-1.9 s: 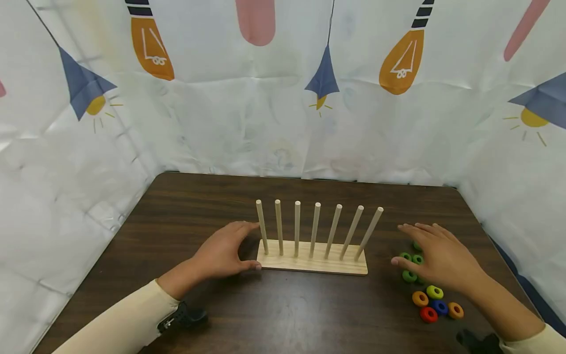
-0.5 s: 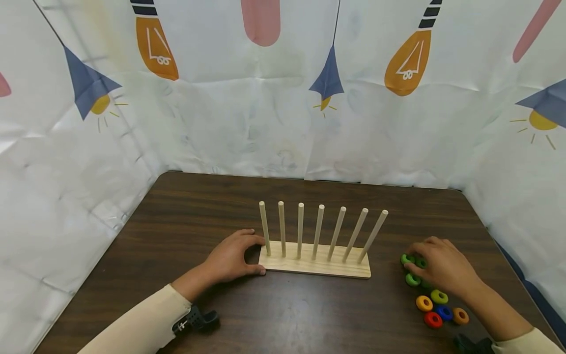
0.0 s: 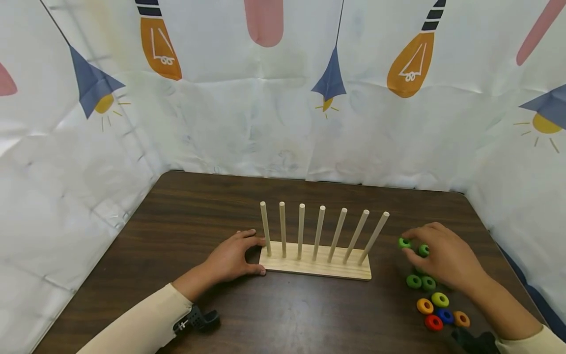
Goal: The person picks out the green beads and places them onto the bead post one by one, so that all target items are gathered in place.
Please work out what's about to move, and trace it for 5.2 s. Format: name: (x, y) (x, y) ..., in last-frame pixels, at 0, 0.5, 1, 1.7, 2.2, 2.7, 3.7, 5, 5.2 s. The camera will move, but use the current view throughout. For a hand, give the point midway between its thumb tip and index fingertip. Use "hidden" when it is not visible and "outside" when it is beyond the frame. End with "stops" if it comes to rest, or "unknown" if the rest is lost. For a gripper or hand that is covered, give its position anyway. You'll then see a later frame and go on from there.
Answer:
green wooden ring bead: (405, 243) (406, 225) (409, 211) (404, 205) (391, 200) (375, 198) (350, 196) (327, 196) (322, 197)
right hand: (399, 249) (401, 230) (406, 215) (400, 210) (385, 205) (368, 201) (342, 198) (316, 199) (312, 199)

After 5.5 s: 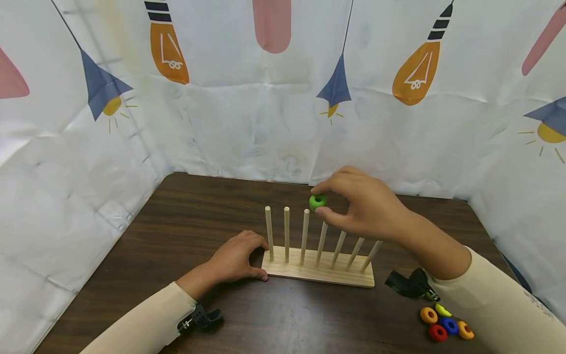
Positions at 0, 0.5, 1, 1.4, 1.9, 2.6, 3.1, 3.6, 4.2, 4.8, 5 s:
green wooden ring bead: (317, 202) (305, 201) (291, 202) (281, 203) (272, 202) (268, 221) (272, 258) stops
right hand: (308, 205) (295, 205) (281, 205) (270, 206) (261, 206) (256, 209) (296, 208) (340, 212) (383, 222) (407, 237) (411, 239)

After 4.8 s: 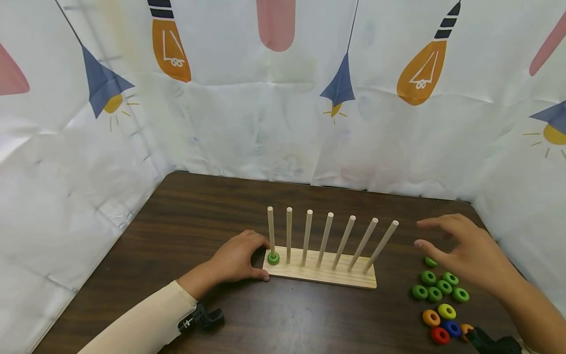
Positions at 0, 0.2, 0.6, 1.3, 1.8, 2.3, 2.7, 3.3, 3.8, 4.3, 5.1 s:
green wooden ring bead: (431, 261) (431, 261) (431, 261) (431, 261) (433, 260) (433, 252) (435, 244) (432, 235) (430, 228) (423, 221) (414, 218)
right hand: (412, 239) (415, 241) (422, 247) (422, 260) (422, 263) (425, 257) (426, 248) (423, 239) (419, 232) (413, 224) (403, 222)

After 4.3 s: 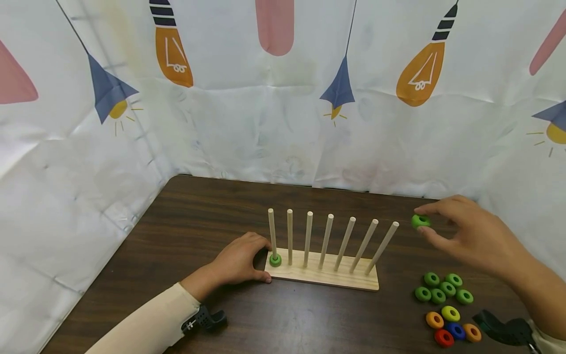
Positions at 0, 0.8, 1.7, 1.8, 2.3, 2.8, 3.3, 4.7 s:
green wooden ring bead: (421, 221) (410, 218) (390, 218) (387, 218) (377, 218) (367, 215) (359, 214) (334, 211)
right hand: (413, 225) (402, 222) (381, 221) (379, 222) (370, 222) (360, 220) (351, 218) (326, 216)

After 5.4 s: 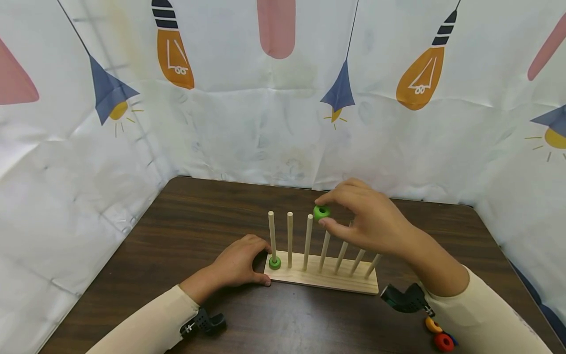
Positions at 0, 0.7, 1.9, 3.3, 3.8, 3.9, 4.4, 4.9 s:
green wooden ring bead: (321, 212) (309, 211) (278, 208) (274, 258) stops
right hand: (311, 217) (297, 216) (266, 212) (343, 214) (388, 218) (394, 221) (412, 248) (414, 278)

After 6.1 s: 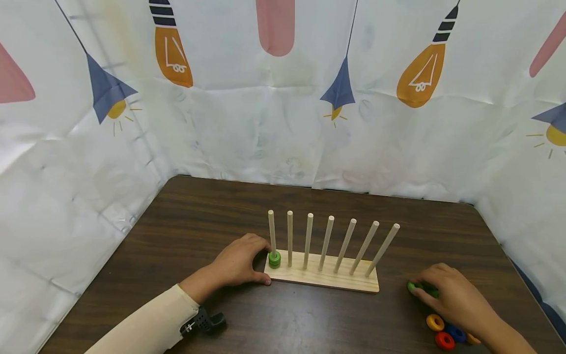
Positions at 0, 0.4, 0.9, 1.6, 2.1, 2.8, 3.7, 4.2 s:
green wooden ring bead: (413, 287) (414, 286) (418, 270) (417, 248) (415, 240) (412, 225) (400, 221) (389, 221)
right hand: (406, 295) (402, 294) (410, 279) (408, 256) (407, 246) (405, 230) (389, 224) (376, 223)

